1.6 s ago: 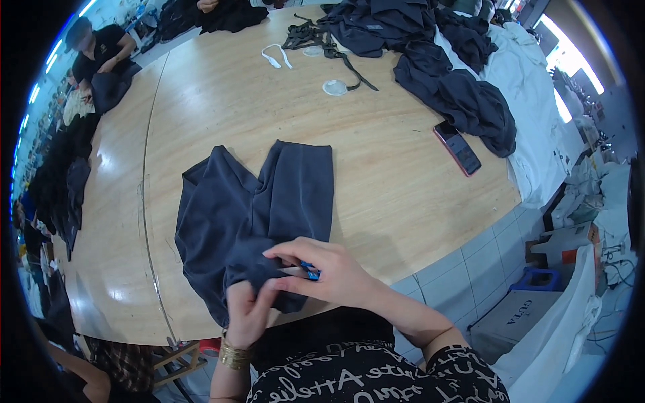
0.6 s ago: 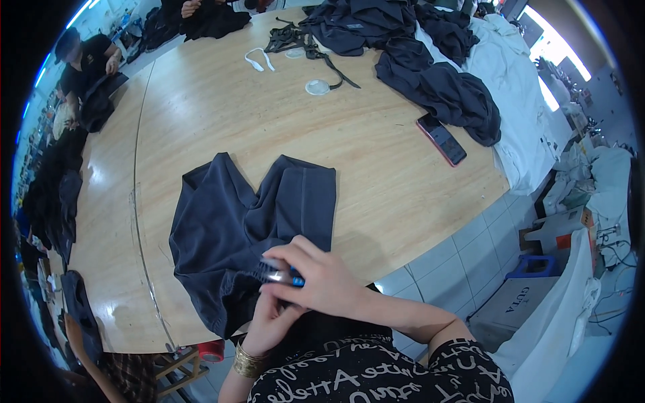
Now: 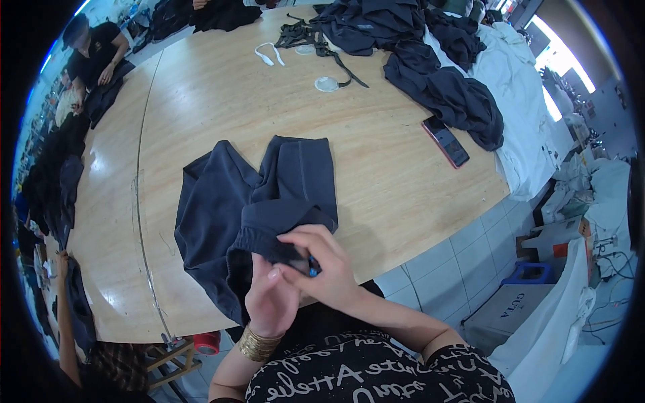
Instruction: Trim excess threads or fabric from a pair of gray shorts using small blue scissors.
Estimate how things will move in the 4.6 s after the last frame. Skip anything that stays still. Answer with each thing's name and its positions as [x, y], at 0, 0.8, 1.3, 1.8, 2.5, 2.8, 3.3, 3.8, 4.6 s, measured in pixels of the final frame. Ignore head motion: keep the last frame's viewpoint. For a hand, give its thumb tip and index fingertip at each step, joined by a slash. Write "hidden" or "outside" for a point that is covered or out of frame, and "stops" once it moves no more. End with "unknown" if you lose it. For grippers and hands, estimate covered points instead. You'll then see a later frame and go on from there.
gray shorts: [254, 214] [258, 217] [258, 220] [260, 224] [259, 224] [259, 225] [258, 225] [259, 224] [273, 215]
small blue scissors: [304, 266] [325, 223] [327, 224] [326, 219] [328, 218] [324, 219] [325, 215] [309, 242] [293, 235]
left hand: [268, 270]/[273, 224] [285, 262]/[291, 263] [281, 257]/[290, 262] [277, 251]/[293, 255] [274, 251]/[292, 256] [278, 258]/[292, 259] [275, 253]/[289, 252] [274, 272]/[277, 267] [277, 274]/[261, 244]
right hand: [286, 261]/[287, 237] [303, 241]/[304, 236] [312, 242]/[312, 243] [312, 238]/[311, 240] [312, 235]/[310, 239] [306, 237]/[306, 237] [306, 230]/[308, 230] [288, 248]/[288, 249] [278, 254]/[283, 249]

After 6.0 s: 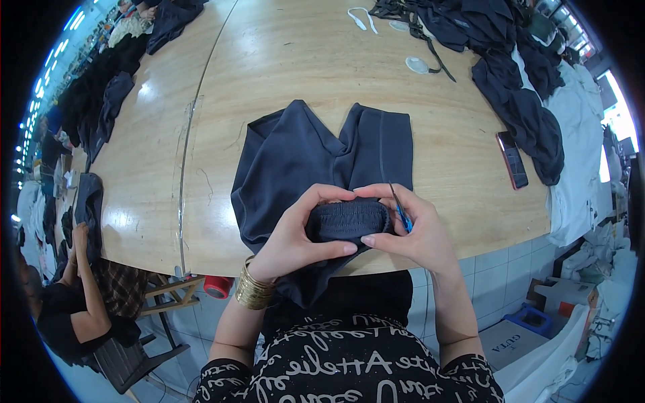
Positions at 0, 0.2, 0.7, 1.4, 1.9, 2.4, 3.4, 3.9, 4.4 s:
gray shorts: [321, 179] [320, 177] [318, 178] [315, 179] [313, 180] [315, 183] [312, 184] stops
small blue scissors: [401, 211] [396, 200] [397, 194] [403, 213] [396, 221] [375, 223] [380, 217] [364, 274] [391, 232]
left hand: [353, 238]/[351, 198] [351, 232]/[348, 202] [347, 228]/[345, 207] [344, 249]/[342, 197] [346, 222]/[341, 186] [345, 213]/[347, 184] [343, 228]/[348, 184] [313, 219]/[321, 200] [307, 224]/[297, 221]
right hand: [367, 242]/[363, 194] [366, 231]/[364, 195] [367, 222]/[365, 186] [368, 246]/[361, 191] [359, 231]/[365, 192] [368, 226]/[371, 215] [361, 228]/[366, 210] [342, 251]/[343, 236] [348, 232]/[353, 206]

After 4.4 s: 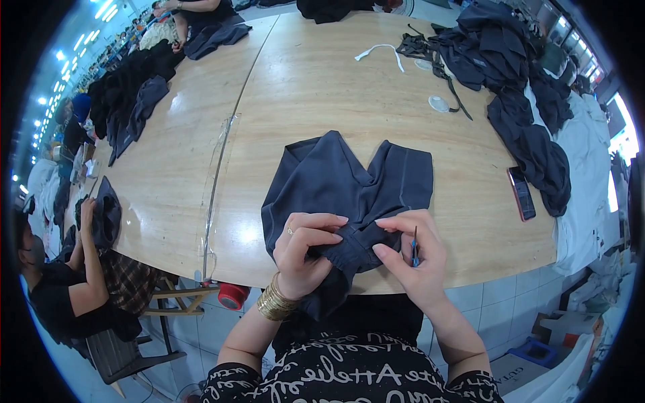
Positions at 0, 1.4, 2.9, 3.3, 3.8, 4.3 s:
gray shorts: [345, 204] [360, 208] [318, 206] [327, 203] [348, 204] [360, 200]
small blue scissors: [414, 249] [504, 227] [392, 213] [348, 215] [398, 225] [452, 209]
left hand: [340, 240]/[333, 235] [312, 233]/[323, 207] [307, 287]/[312, 277] [244, 202]/[241, 192] [253, 274]/[257, 269] [304, 148]/[300, 143]
right hand: [376, 248]/[384, 225] [472, 218]/[483, 221] [399, 209]/[373, 197] [352, 210]/[335, 198] [390, 219]/[375, 210] [440, 201]/[439, 195]

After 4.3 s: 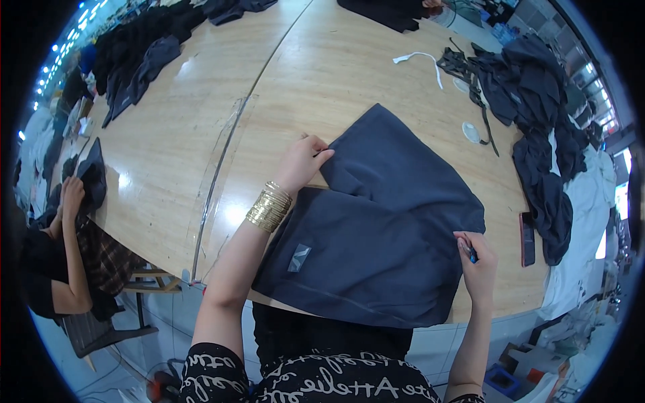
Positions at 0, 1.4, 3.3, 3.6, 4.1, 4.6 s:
gray shorts: [381, 224] [391, 242] [400, 242] [401, 243] [401, 242] [396, 241]
small blue scissors: [471, 252] [405, 269] [404, 271] [406, 271] [407, 268] [431, 255]
left hand: [329, 150]/[324, 144] [350, 252]/[348, 251] [372, 258]/[367, 255] [371, 258]/[367, 255] [369, 259]/[363, 256] [392, 276]/[407, 248]
right hand: [461, 242]/[461, 235] [389, 274]/[399, 256] [394, 272]/[408, 260] [395, 271]/[408, 261] [397, 268]/[409, 257] [407, 251]/[414, 238]

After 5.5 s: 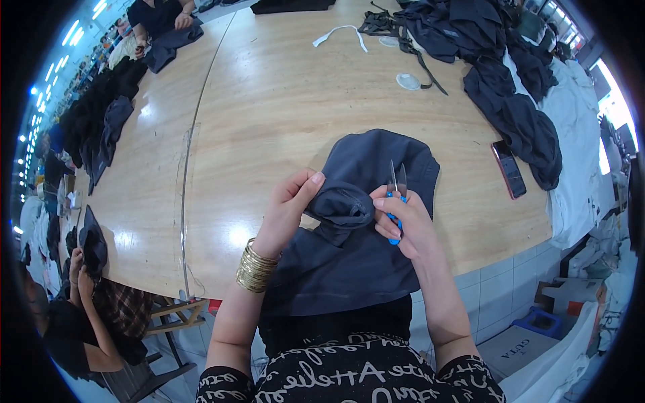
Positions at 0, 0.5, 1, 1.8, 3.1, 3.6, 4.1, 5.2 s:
small blue scissors: [397, 196] [392, 201] [392, 203] [389, 235] stops
left hand: [318, 175]/[324, 192] [312, 176]/[318, 193] [348, 212]/[343, 218] [356, 212]/[353, 220] [358, 212]/[356, 221] [358, 212]/[357, 221] [356, 212]/[356, 221] [349, 216]/[353, 223]
right hand: [377, 199]/[371, 198] [370, 205]/[363, 202] [368, 212]/[364, 211] [376, 240]/[389, 225] [376, 239]/[390, 224] [374, 239]/[387, 224] [377, 235]/[390, 223] [370, 235]/[380, 225]

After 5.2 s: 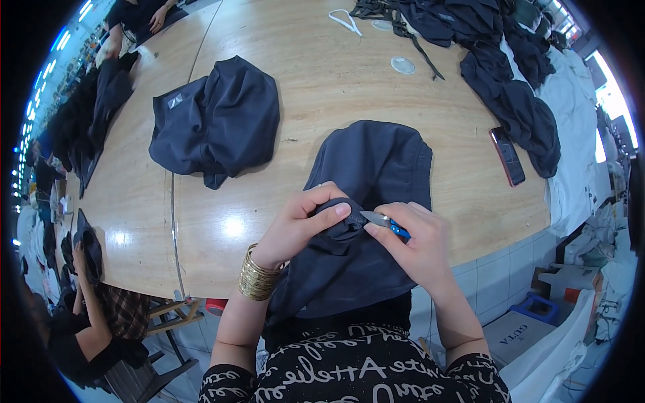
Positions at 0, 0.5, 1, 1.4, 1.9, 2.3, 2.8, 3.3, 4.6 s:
gray shorts: [353, 224] [332, 213] [339, 210] [296, 97] [281, 176] [276, 171] [278, 181] [277, 182] [275, 193]
small blue scissors: [387, 223] [485, 177] [434, 122] [500, 193] [438, 218] [360, 159] [386, 175] [390, 176] [401, 252]
left hand: [346, 208]/[350, 214] [179, 189]/[180, 184] [248, 150]/[237, 150] [161, 141]/[165, 130] [219, 216]/[219, 201] [311, 242]/[304, 209] [246, 218]/[256, 221] [242, 222]/[248, 224] [191, 227]/[185, 216]
right hand: [369, 227]/[379, 216] [465, 172]/[468, 174] [414, 132]/[420, 126] [467, 182]/[469, 161] [423, 215]/[419, 202] [366, 162]/[359, 149] [363, 182]/[366, 187] [361, 181]/[364, 183] [385, 251]/[375, 237]

